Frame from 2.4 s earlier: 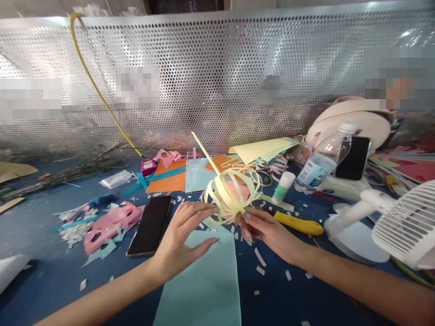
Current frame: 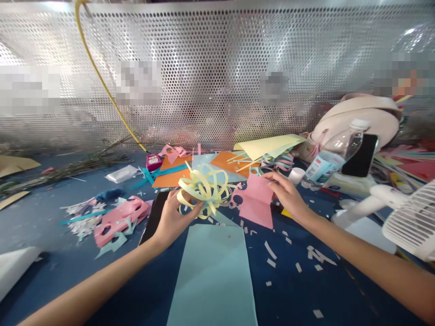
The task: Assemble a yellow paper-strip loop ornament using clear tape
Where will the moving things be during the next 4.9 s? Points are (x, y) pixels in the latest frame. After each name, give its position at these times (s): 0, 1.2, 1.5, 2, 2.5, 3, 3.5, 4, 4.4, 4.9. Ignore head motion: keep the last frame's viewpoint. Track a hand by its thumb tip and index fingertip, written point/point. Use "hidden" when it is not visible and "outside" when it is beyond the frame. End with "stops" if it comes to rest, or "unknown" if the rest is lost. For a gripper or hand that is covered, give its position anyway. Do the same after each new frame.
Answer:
yellow paper-strip loop ornament: (203, 190) (190, 177) (196, 187) (190, 200) stops
roll of clear tape: (228, 197) (228, 197) (228, 197) (241, 189) (263, 201) (255, 202) (254, 197) (261, 199) (270, 197) (269, 197)
pink paper sheet with cut-out holes: (254, 200) (279, 215) (296, 211) stops
left hand: (199, 202)/(199, 202) (182, 184)/(182, 183) (187, 198)/(188, 197) (172, 214)/(173, 212) (245, 235)/(248, 219) (234, 196)/(238, 197) (239, 198)/(246, 198) (253, 209)/(258, 200) (255, 216)/(260, 201) (253, 220)/(250, 193)
right hand: (268, 182)/(261, 180) (268, 183)/(256, 189) (229, 208)/(226, 203) (245, 189)/(240, 183) (256, 211)/(253, 194) (251, 217)/(249, 218) (252, 216)/(246, 218) (253, 216)/(249, 220) (260, 210)/(251, 210) (260, 210)/(250, 193)

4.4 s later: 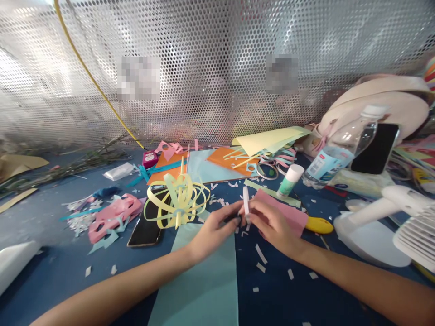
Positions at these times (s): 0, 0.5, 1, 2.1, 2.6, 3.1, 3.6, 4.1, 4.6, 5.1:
yellow paper-strip loop ornament: (177, 200) (177, 200) (177, 200) (177, 200) (177, 200) (177, 200) (177, 200) (177, 200) (177, 200) (185, 204)
roll of clear tape: (246, 205) (245, 204) (236, 204) (239, 210) (238, 210) (233, 218) (230, 212) (253, 239) (253, 242) (251, 242)
small piece of clear tape: hidden hidden hidden hidden hidden hidden hidden (235, 216) (232, 206) (225, 214)
left hand: (242, 220)/(250, 203) (240, 223)/(239, 194) (233, 211)/(241, 208) (235, 214)/(240, 202) (235, 220)/(234, 215) (240, 241)/(248, 246) unknown
right hand: (248, 213)/(239, 212) (249, 212)/(240, 194) (240, 221)/(234, 225) (243, 226)/(233, 233) (240, 228)/(243, 237) (244, 227)/(259, 241) (240, 222)/(231, 222) (243, 215)/(241, 219) (241, 217)/(236, 211) (239, 233)/(230, 216)

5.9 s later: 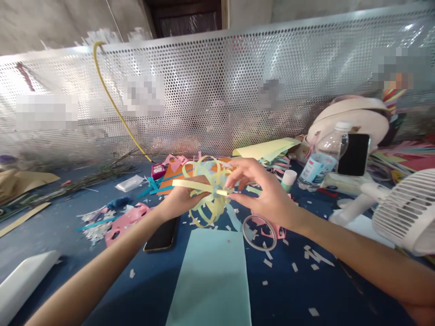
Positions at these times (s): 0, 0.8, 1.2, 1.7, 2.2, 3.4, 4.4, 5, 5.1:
yellow paper-strip loop ornament: (206, 189) (192, 160) (188, 160) (186, 160) (188, 163) (192, 169) stops
small piece of clear tape: (227, 190) (222, 152) (223, 145) (226, 142) (219, 153) (211, 158) (205, 161) hidden hidden
left hand: (211, 191)/(212, 194) (199, 157)/(199, 163) (195, 156)/(193, 163) (192, 155)/(184, 168) (193, 157)/(190, 170) (199, 164)/(194, 178) (199, 164)/(194, 180) (201, 165)/(200, 179) (202, 166)/(202, 177)
right hand: (231, 195)/(228, 169) (227, 148)/(223, 157) (232, 144)/(225, 148) (231, 140)/(232, 139) (223, 148)/(221, 153) (221, 157)/(219, 166) (217, 157)/(216, 167) (216, 157)/(209, 155) (216, 157)/(211, 158)

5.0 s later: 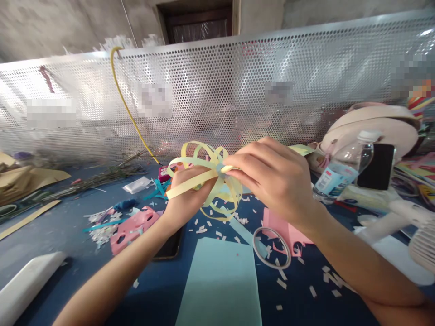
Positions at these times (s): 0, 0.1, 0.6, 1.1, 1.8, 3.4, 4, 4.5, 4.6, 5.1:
yellow paper-strip loop ornament: (206, 180) (206, 180) (209, 183) (212, 194) (210, 182) (218, 204) (226, 208) (234, 208) stops
roll of clear tape: (272, 248) (272, 248) (272, 248) (272, 248) (272, 248) (265, 223) (278, 209) (275, 209) (279, 213) (293, 220)
left hand: (215, 174)/(214, 188) (217, 175)/(216, 187) (223, 181)/(228, 177) (227, 194)/(231, 194) (218, 178)/(221, 180) (217, 215)/(235, 201) (223, 229)/(242, 214) (222, 255)/(230, 231) (226, 258)/(229, 246) (277, 232)/(282, 208)
right hand: (233, 167)/(227, 164) (234, 167)/(229, 168) (232, 174)/(227, 172) (228, 192)/(227, 190) (232, 172)/(226, 173) (270, 226)/(264, 222) (278, 224)/(269, 205) (276, 223)/(268, 213) (278, 222)/(270, 220) (281, 228)/(279, 227)

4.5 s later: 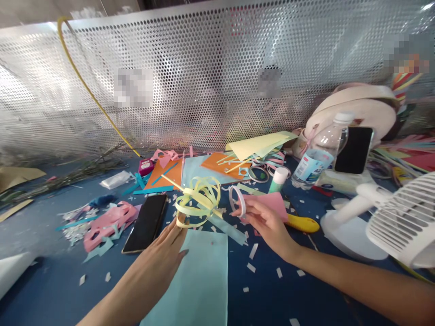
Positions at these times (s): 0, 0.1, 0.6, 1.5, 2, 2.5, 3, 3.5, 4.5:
roll of clear tape: (237, 201) (240, 205) (246, 210) (244, 208) (244, 208) (242, 208) (241, 206) (233, 212) (234, 214)
left hand: (188, 248)/(199, 224) (189, 252)/(197, 239) (243, 223)/(249, 199) (236, 224)/(246, 207) (236, 226)/(247, 209) (234, 222)/(243, 211) (236, 229)/(243, 219) (234, 225)/(234, 226) (238, 231)/(234, 239)
right hand: (245, 213)/(239, 204) (246, 213)/(240, 211) (249, 219)/(247, 218) (246, 220)/(247, 221) (247, 219)/(248, 220) (247, 220)/(246, 220) (245, 219)/(244, 219) (245, 226)/(239, 225) (243, 223)/(240, 227)

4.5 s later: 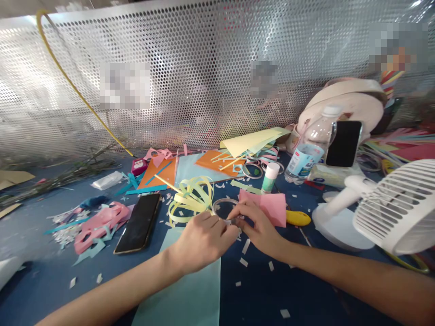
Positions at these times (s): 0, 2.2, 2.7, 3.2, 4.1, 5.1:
yellow paper-strip loop ornament: (191, 198) (191, 198) (191, 198) (191, 198) (195, 203) (151, 180)
roll of clear tape: (225, 211) (230, 226) (229, 225) (229, 224) (228, 222) (201, 227)
right hand: (234, 219)/(231, 224) (240, 224)/(238, 230) (239, 224)/(239, 229) (240, 222)/(239, 226) (240, 218)/(236, 224) (197, 177)/(197, 186)

